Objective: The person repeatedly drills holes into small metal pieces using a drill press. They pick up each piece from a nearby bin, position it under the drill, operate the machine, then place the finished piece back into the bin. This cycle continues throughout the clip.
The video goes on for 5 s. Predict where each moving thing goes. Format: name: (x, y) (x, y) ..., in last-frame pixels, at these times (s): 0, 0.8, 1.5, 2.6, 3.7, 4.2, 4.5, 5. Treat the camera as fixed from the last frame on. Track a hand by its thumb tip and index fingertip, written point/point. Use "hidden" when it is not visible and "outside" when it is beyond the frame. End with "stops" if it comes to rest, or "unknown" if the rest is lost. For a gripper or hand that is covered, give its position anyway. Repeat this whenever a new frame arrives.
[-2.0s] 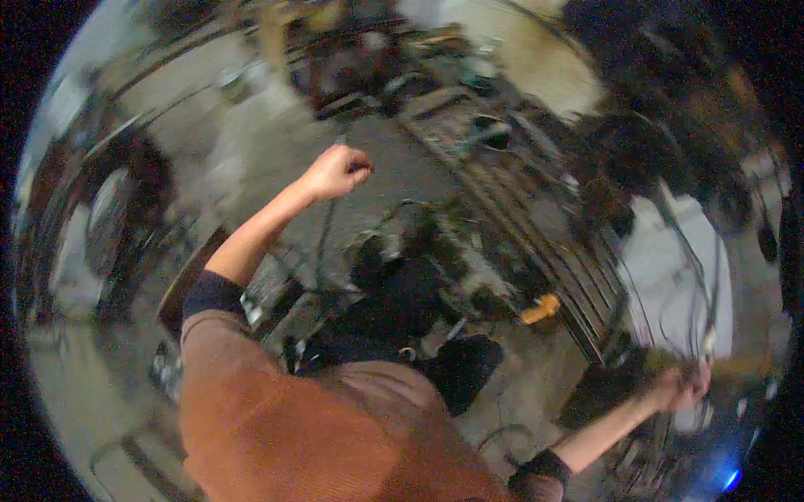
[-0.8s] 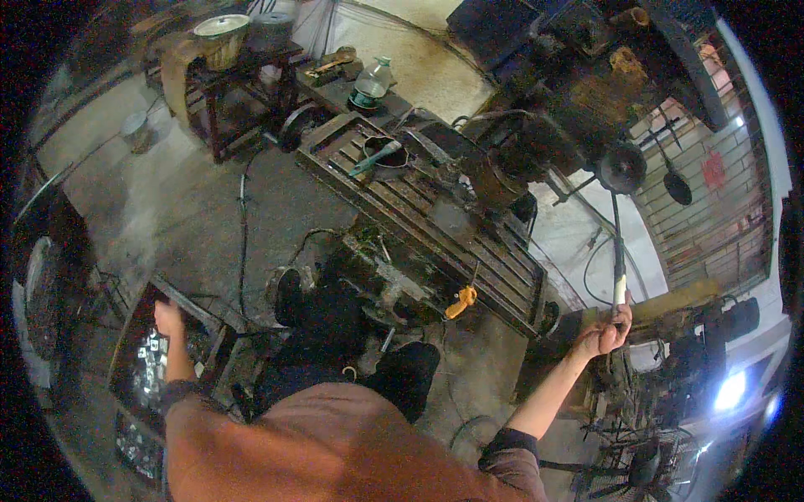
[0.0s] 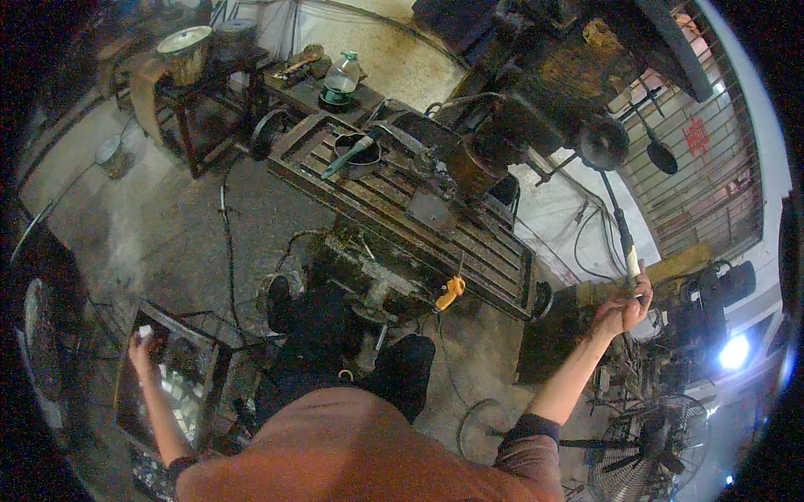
drill press feed lever with white grip: (624, 232) (680, 207) (671, 195) (671, 195) (671, 195) (671, 195) (653, 220) (639, 227)
yellow air blow gun: (451, 292) (451, 292) (451, 292) (437, 244) (445, 292) stops
small square metal piece: (146, 331) (254, 223) (293, 223) (273, 275) (438, 199) (441, 192) stops
left hand: (147, 330)/(143, 326) (251, 210)/(246, 214) (288, 220)/(285, 219) (275, 260)/(278, 266) (430, 205)/(432, 199) (437, 197)/(432, 181) stops
right hand: (636, 301)/(634, 291) (709, 233)/(706, 230) (451, 306)/(447, 299) (439, 274)/(448, 273) (436, 312)/(441, 307) (684, 264)/(690, 247) (683, 285)/(686, 258) (654, 285)/(663, 271)

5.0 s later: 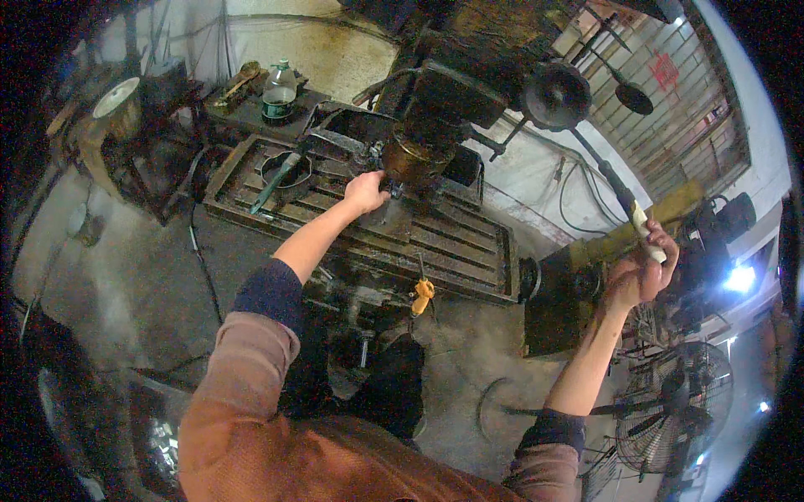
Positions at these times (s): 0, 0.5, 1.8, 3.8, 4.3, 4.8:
drill press feed lever with white grip: (622, 191) (620, 196) (605, 202) (605, 201) (604, 206) (596, 213)
green-handled brush: (275, 182) (275, 182) (275, 182) (265, 206) (368, 200) (369, 213)
left hand: (386, 192)/(383, 174) (390, 195)/(380, 187) (379, 191)/(376, 182) (243, 207)/(247, 210) (359, 195)/(357, 191) (355, 216)/(355, 213)
right hand: (650, 258)/(660, 238) (648, 258)/(652, 244) (620, 268)/(629, 253) (617, 261)/(630, 254) (622, 273)/(626, 268) (609, 282)/(608, 280)

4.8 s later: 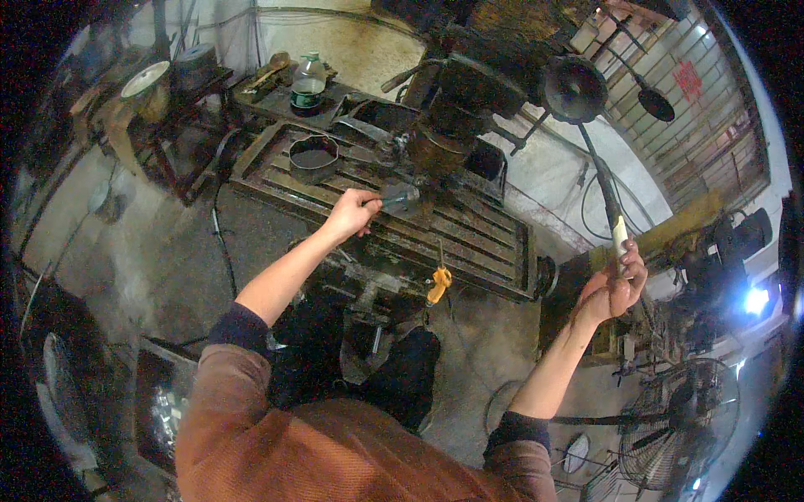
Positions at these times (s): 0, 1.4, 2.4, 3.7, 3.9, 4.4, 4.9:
drill press feed lever with white grip: (612, 202) (606, 202) (626, 178) (670, 137) stops
yellow air blow gun: (440, 285) (440, 285) (440, 285) (466, 279) (480, 279) (436, 211) (428, 256)
green-handled brush: (393, 198) (291, 166) stops
small square metal piece: hidden hidden hidden (163, 277) (186, 277) (202, 301) (268, 273)
left hand: (379, 200)/(379, 198) (150, 246)/(143, 226) (176, 375)/(172, 374) (153, 267)/(161, 261) (175, 273)/(184, 267) (196, 282)/(202, 285) (268, 259)/(269, 260)
right hand: (624, 275)/(623, 273) (631, 268)/(634, 255) (671, 247)/(668, 234) (449, 300)/(461, 280) (469, 307)/(478, 289) (438, 238)/(449, 238) (442, 290)/(445, 295)

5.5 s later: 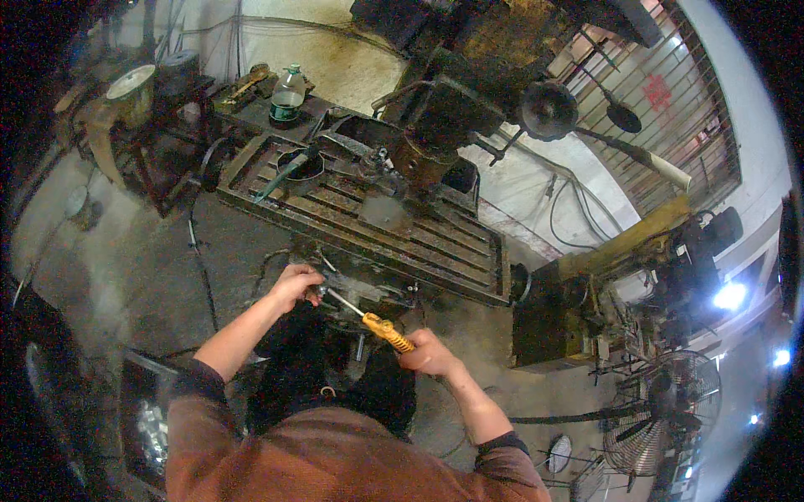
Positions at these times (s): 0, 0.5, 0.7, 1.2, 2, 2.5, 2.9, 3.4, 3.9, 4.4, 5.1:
drill press feed lever with white grip: (637, 153) (637, 153) (637, 153) (637, 153) (603, 185) (593, 188) (586, 198) (580, 200) (581, 225) (564, 207) (582, 209)
yellow air blow gun: (387, 331) (442, 272) (441, 283) (420, 292) stops
small square metal piece: (320, 290) (381, 205) (384, 209) (395, 198) (394, 193) (395, 191) (396, 193) hidden hidden hidden hidden
left hand: (322, 277)/(320, 282) (378, 211)/(377, 204) (379, 215)/(381, 206) (389, 206)/(388, 199) (394, 197)/(385, 186) (392, 195)/(379, 192) (393, 197)/(381, 192) (270, 224)/(280, 208) (132, 396)/(125, 383) (145, 401)/(144, 401) (152, 389)/(150, 388)
right hand: (403, 354)/(403, 349) (423, 285)/(428, 279) (423, 299)/(425, 293) (432, 321)/(431, 315) (646, 259)/(643, 240) (624, 259)/(623, 252) (610, 267)/(611, 262) (604, 264)/(610, 248) (596, 253)/(601, 246) (574, 266)/(575, 263) (595, 267)/(595, 266)

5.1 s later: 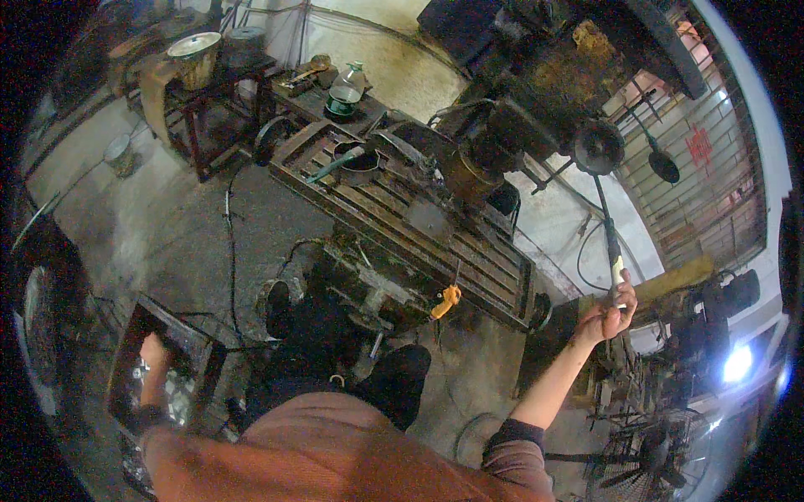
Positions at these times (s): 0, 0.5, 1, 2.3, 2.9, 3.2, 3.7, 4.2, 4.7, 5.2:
drill press feed lever with white grip: (613, 242) (613, 246) (669, 201) stops
yellow air blow gun: (446, 301) (446, 301) (446, 301) (461, 285) (463, 273) (412, 342) (424, 333) (453, 291) (446, 300) (446, 300)
small square metal piece: hidden hidden (196, 264) (298, 272) (321, 280) (371, 286) (376, 278) (444, 208) (448, 203) (446, 197)
left hand: (157, 341)/(154, 340) (171, 340)/(158, 331) (186, 265)/(189, 254) (294, 263)/(298, 257) (321, 273)/(326, 272) (369, 279)/(374, 280) (373, 272)/(380, 271) (419, 217)/(435, 209) (428, 211)/(433, 204) (436, 205)/(431, 193)
right hand: (616, 301)/(616, 301) (631, 292)/(626, 292) (708, 226)/(705, 219) (458, 309)/(469, 309) (460, 293)/(468, 303) (413, 365)/(420, 362) (427, 357)/(428, 353) (442, 306)/(441, 303) (466, 345)/(465, 338) (663, 280)/(675, 264)

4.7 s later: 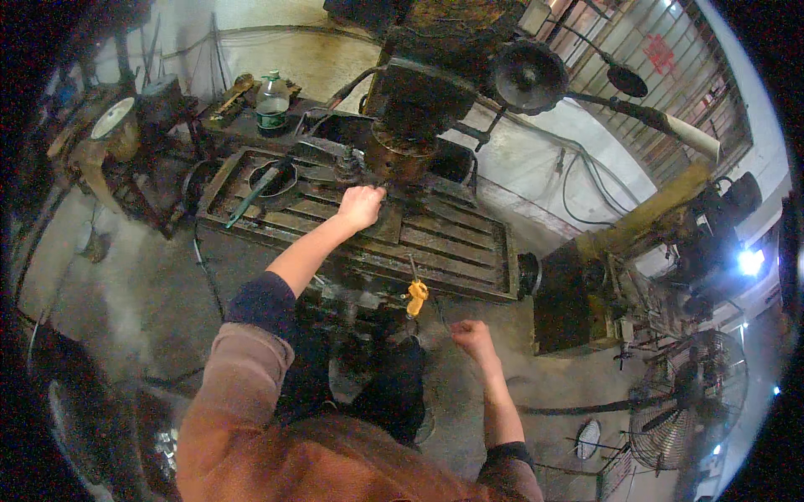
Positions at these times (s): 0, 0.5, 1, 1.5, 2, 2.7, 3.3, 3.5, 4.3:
drill press feed lever with white grip: (648, 115) (648, 115) (593, 186) (589, 185) (605, 208) (571, 187) (585, 185) (588, 190) (643, 156)
small square metal piece: (384, 195) (383, 188) (381, 191) (361, 177) (361, 177) (361, 177) (361, 177) hidden hidden
small square metal piece: hidden hidden hidden hidden hidden hidden (134, 358) (143, 323) (181, 285)
left hand: (373, 205)/(377, 197) (381, 196)/(372, 186) (383, 196)/(371, 194) (350, 209)/(348, 193) (134, 358)/(130, 344) (180, 434)/(178, 432) (128, 354)/(124, 345) (132, 319)/(135, 312) (172, 278)/(176, 271)
right hand: (457, 334)/(455, 326) (660, 218)/(671, 196) (631, 282)/(633, 250) (622, 280)/(624, 249) (620, 252)/(624, 250) (588, 266)/(587, 255) (605, 271)/(610, 252) (616, 273)/(615, 251) (702, 197)/(693, 180)

